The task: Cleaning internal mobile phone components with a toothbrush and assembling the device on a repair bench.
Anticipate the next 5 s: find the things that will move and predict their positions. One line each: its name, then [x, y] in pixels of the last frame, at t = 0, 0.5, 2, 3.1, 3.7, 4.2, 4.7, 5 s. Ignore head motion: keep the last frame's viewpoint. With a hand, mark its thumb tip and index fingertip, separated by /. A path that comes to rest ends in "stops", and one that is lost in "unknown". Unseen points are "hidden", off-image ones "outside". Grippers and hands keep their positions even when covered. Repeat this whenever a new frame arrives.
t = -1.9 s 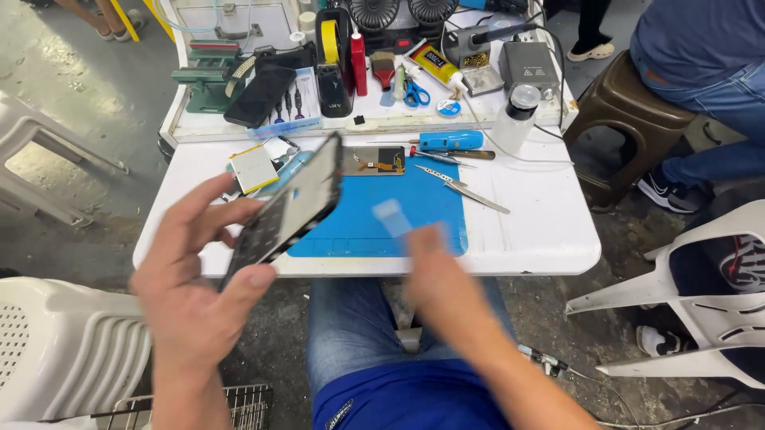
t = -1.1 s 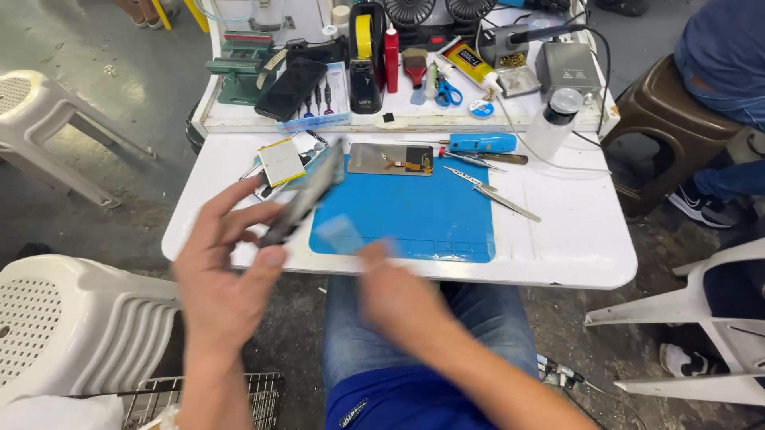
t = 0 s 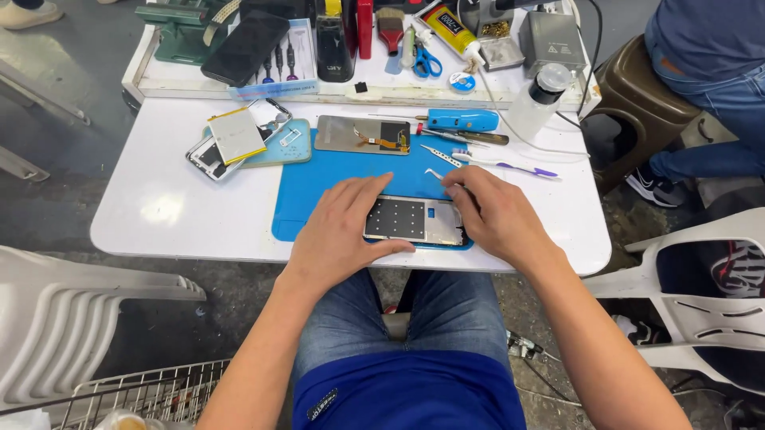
curved metal tweezers: [447, 180] [401, 192] [427, 193] [430, 192] [438, 193] [452, 195] [444, 193] [433, 193]
left hand: [412, 248]/[391, 175] [410, 248]/[364, 151] [409, 249]/[357, 150] [407, 248]/[360, 150] [406, 249]/[363, 153] [402, 247]/[368, 160] stops
right hand: [454, 186]/[444, 175] [410, 199]/[404, 196] [435, 198]/[431, 202] [439, 197]/[432, 199] [442, 197]/[436, 193] [450, 203]/[452, 201] [442, 198]/[445, 200] [430, 200]/[434, 201]

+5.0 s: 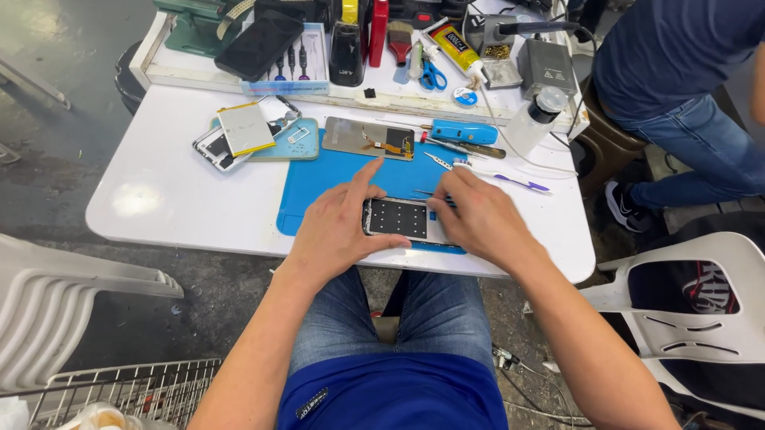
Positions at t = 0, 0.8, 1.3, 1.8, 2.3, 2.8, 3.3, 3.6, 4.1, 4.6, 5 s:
black and silver phone frame: [414, 221] [413, 221] [422, 224] [423, 226] [422, 225] [532, 346] [570, 384] [572, 384] [565, 376] [569, 374] [573, 377]
white and purple toothbrush: [502, 178] [502, 178] [502, 178] [502, 178] [512, 172] [622, 361] [632, 416] [636, 400] [601, 396] [577, 393] [597, 392]
curved metal tweezers: [438, 197] [438, 196] [455, 201] [501, 186] [487, 202] stops
left hand: [405, 245]/[381, 163] [406, 244]/[381, 163] [407, 245]/[387, 166] [406, 250]/[399, 187] [408, 249]/[399, 182] [504, 376]/[521, 284] [549, 404]/[576, 313] [553, 405]/[570, 311] [542, 397]/[575, 317] [548, 395]/[577, 315] [552, 400]/[579, 319]
right hand: [437, 202]/[441, 203] [440, 202]/[444, 205] [459, 205]/[463, 208] [503, 189]/[499, 183] [513, 179]/[510, 172] [623, 371]/[616, 365] [627, 426]/[631, 427] [631, 409]/[633, 402] [604, 407]/[596, 401] [577, 403]/[572, 391] [593, 399]/[588, 387]

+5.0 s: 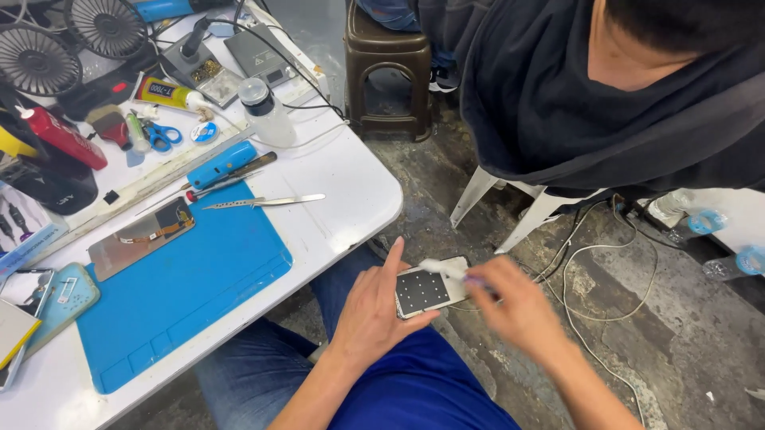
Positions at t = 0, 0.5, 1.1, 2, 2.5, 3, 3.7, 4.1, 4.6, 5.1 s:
black and silver phone frame: [433, 288] [423, 281] [413, 276] [436, 275] [418, 274] [426, 280] [421, 281] [338, 261] [206, 263] [204, 272]
white and purple toothbrush: [469, 278] [507, 247] [465, 281] [484, 305] [485, 264] [475, 274] [516, 234] [436, 201] [268, 171] [268, 171]
curved metal tweezers: [290, 199] [290, 199] [290, 199] [290, 199] [290, 199] [290, 199] [290, 199] [290, 199] [281, 191] [236, 216]
left hand: [438, 315]/[401, 243] [426, 307]/[389, 242] [410, 292]/[387, 232] [410, 230]/[457, 238] [389, 229]/[440, 234] [403, 235]/[453, 244] [395, 237]/[449, 240] [293, 235]/[348, 222] [205, 300]/[148, 250] [198, 315]/[137, 268]
right hand: [468, 286]/[464, 278] [509, 257]/[505, 253] [446, 292]/[450, 290] [478, 301]/[479, 308] [482, 269]/[485, 266] [465, 278]/[470, 273] [505, 230]/[518, 230] [435, 215]/[437, 210] [268, 197]/[259, 185] [212, 226]/[200, 223]

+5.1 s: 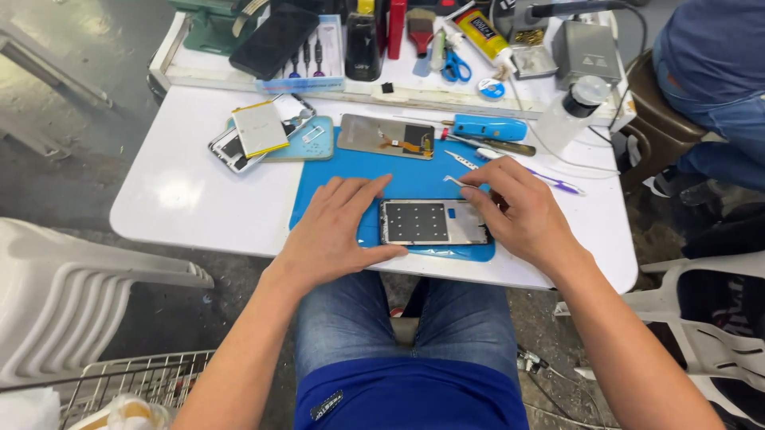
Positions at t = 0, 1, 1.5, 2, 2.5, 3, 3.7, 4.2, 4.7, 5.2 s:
black and silver phone frame: [434, 222] [415, 224] [412, 224] [412, 225] [414, 225] [420, 225] [425, 225] [410, 226] [407, 227] [422, 224]
curved metal tweezers: [469, 188] [405, 192] [399, 194] [402, 192] [407, 193] [425, 194] [443, 195] [404, 193] [398, 194] [426, 193]
left hand: [401, 250]/[390, 176] [396, 251]/[365, 151] stops
right hand: [469, 190]/[462, 180] [404, 199]/[401, 195] [400, 199]/[396, 198] [402, 200]/[397, 198] [406, 201]/[402, 200] [422, 204]/[419, 201] [439, 203]/[436, 203] [401, 202]/[399, 201] [399, 201]/[395, 200] [427, 202]/[425, 201]

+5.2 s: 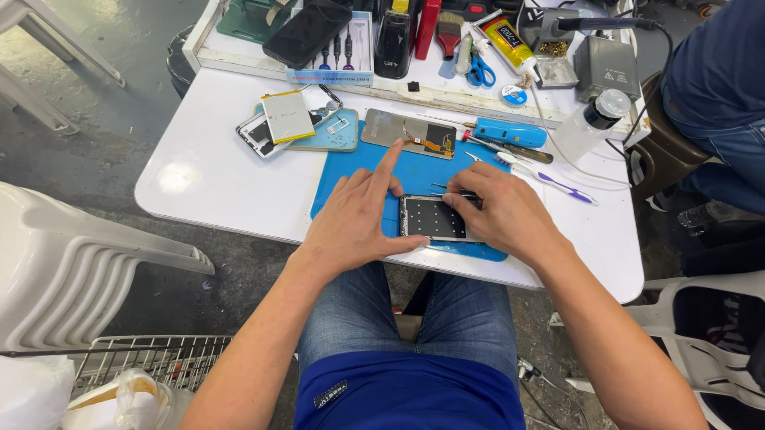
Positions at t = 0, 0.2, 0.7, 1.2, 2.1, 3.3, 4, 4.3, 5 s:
black and silver phone frame: [449, 220] [452, 220] [459, 221] [466, 221] [466, 222] [253, 376] [263, 366] stops
white and purple toothbrush: [545, 178] [545, 178] [545, 178] [545, 178] [563, 186] [317, 274] [322, 290] [339, 272] [340, 276]
curved metal tweezers: [452, 191] [468, 193] [497, 196] [403, 227] [530, 202] stops
left hand: [423, 243]/[400, 143] [423, 243]/[402, 143] [427, 246]/[418, 163] [388, 236]/[389, 240] [424, 247]/[422, 175] [219, 337]/[254, 306] [228, 327]/[263, 297] [231, 325]/[266, 295] [228, 320]/[266, 288]
right hand: [454, 200]/[451, 199] [466, 199]/[464, 200] [493, 198]/[492, 197] [412, 232]/[412, 227] [575, 196]/[570, 188] [319, 273]/[317, 277] [323, 295]/[320, 292] [340, 275]/[338, 270] [340, 279]/[339, 276]

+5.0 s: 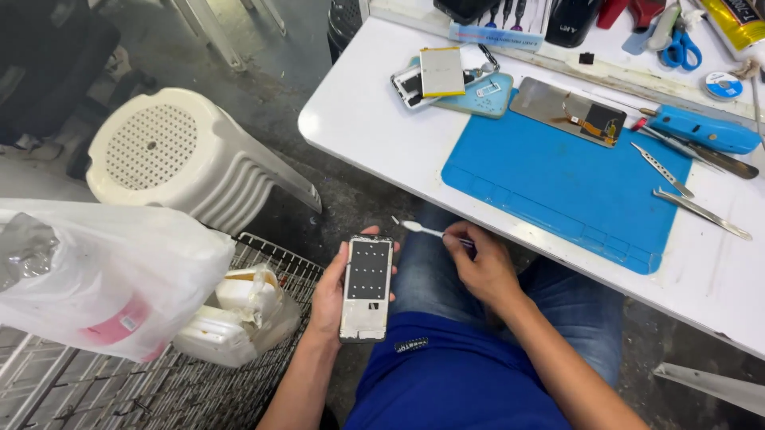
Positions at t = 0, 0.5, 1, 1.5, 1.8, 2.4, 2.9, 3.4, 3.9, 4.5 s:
black and silver phone frame: [367, 288] [423, 235] [670, 192] [634, 203] [639, 201] [643, 200] [627, 194] [619, 190] [620, 192] [625, 193]
white and purple toothbrush: [447, 236] [645, 204] [718, 171] stops
curved metal tweezers: [700, 211] [700, 211] [686, 195] [714, 182] [724, 188] [716, 199] [613, 170] [595, 172] [595, 172] [606, 172]
left hand: [345, 245]/[378, 229] [385, 193]/[414, 175] [635, 183]/[628, 142] [581, 221]/[608, 153] [578, 221]/[611, 148] [583, 220]/[609, 142] [579, 221]/[601, 126] [578, 219]/[596, 107] stops
right hand: [447, 239]/[445, 236] [645, 228]/[646, 208] [692, 199]/[697, 195] [731, 191]/[727, 177] [722, 194]/[728, 175] [706, 193]/[721, 188] [621, 179]/[618, 172] [605, 179]/[602, 176] [604, 179]/[601, 176] [612, 179]/[610, 176]

